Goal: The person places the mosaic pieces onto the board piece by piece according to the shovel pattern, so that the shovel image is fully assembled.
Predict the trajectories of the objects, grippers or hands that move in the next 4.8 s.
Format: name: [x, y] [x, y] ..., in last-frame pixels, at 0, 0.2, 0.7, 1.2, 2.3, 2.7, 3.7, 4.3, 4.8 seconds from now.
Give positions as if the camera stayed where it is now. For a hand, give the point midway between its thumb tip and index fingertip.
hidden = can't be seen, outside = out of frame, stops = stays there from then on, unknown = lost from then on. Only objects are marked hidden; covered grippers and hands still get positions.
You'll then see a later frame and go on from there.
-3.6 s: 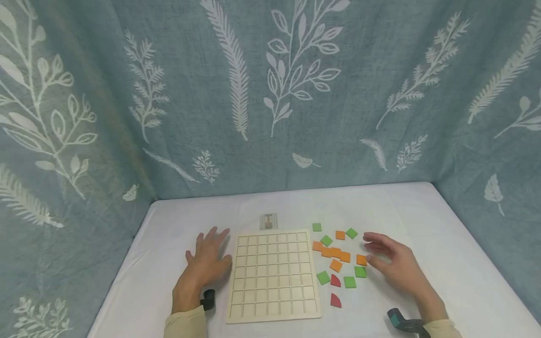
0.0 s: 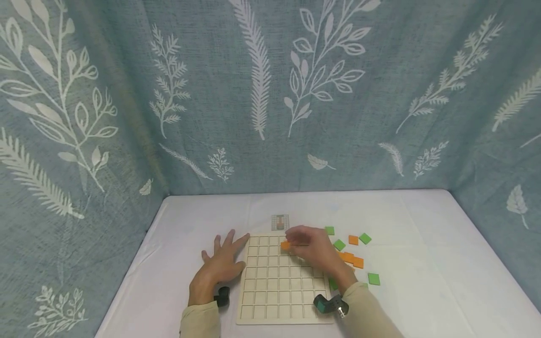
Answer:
green square tile: [374, 279] [374, 279] [374, 279] [374, 279] [374, 279] [374, 279] [373, 278] [360, 252] [313, 230]
right hand: [276, 240] [275, 242] [273, 244] [279, 244] [360, 265] [362, 271] [362, 272] [350, 248] [304, 226]

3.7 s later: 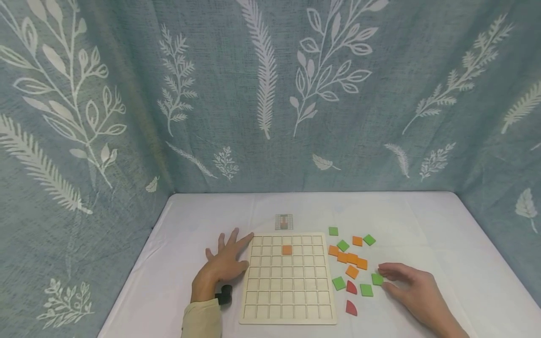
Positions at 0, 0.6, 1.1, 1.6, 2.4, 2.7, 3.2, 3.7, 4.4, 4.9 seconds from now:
green square tile: [377, 279] [364, 253] [317, 230] [284, 235] [277, 239] stops
right hand: [366, 273] [354, 248] [308, 226] [275, 229] [268, 233] [267, 234] [267, 235] [288, 243] [353, 270] [357, 280]

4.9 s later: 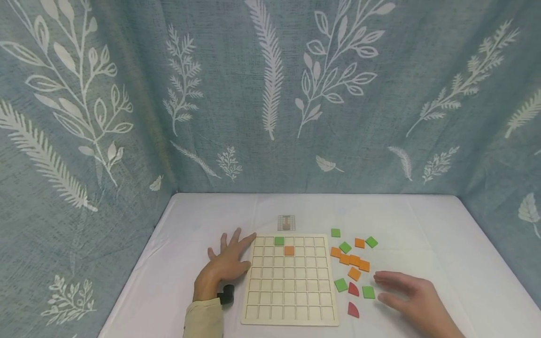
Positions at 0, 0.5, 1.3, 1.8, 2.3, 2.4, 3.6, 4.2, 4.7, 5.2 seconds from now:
green square tile: [369, 292] [369, 292] [368, 291] [368, 291] [366, 269] [358, 263] [306, 234] [291, 238] stops
right hand: [360, 282] [357, 286] [357, 285] [357, 284] [354, 263] [348, 257] [298, 228] [282, 232] [280, 235] [279, 235]

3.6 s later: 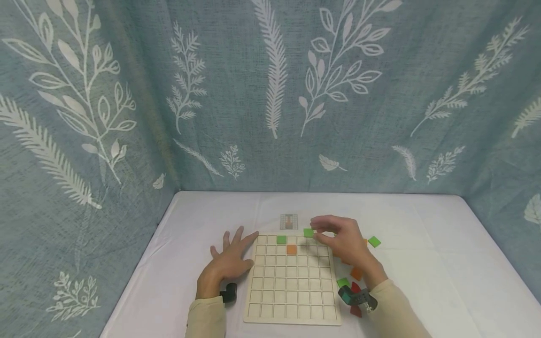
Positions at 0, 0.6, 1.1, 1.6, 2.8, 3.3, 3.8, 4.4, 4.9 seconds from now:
green square tile: [309, 233] [293, 237] stops
right hand: [301, 227] [285, 231] [282, 234] [282, 234] [345, 242] [355, 236] [361, 238] [367, 240] [368, 239]

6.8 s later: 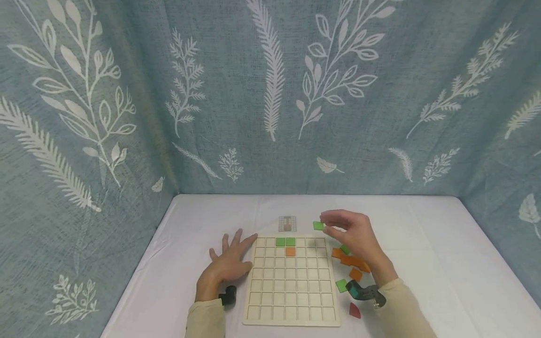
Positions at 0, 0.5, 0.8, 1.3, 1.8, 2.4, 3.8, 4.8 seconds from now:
green square tile: [319, 225] [308, 233] [304, 238] [301, 241] stops
right hand: [310, 221] [299, 228] [295, 233] [291, 236] [290, 236] [298, 235] [351, 235] [351, 237]

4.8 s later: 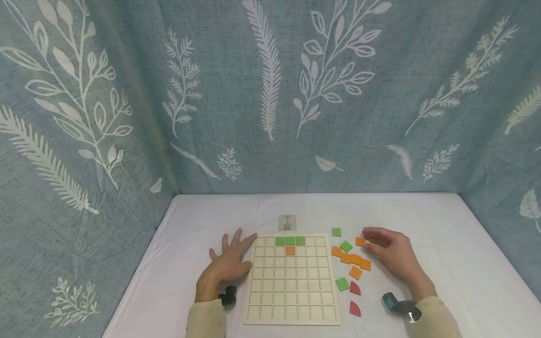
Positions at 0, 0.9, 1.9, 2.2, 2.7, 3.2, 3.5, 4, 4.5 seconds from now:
orange square tile: [360, 241] [360, 242] [360, 242] [352, 242] [330, 244] [309, 245] [300, 249] [293, 256] [290, 260]
right hand: [351, 236] [350, 236] [349, 236] [342, 237] [320, 239] [299, 239] [291, 243] [284, 249] [278, 254]

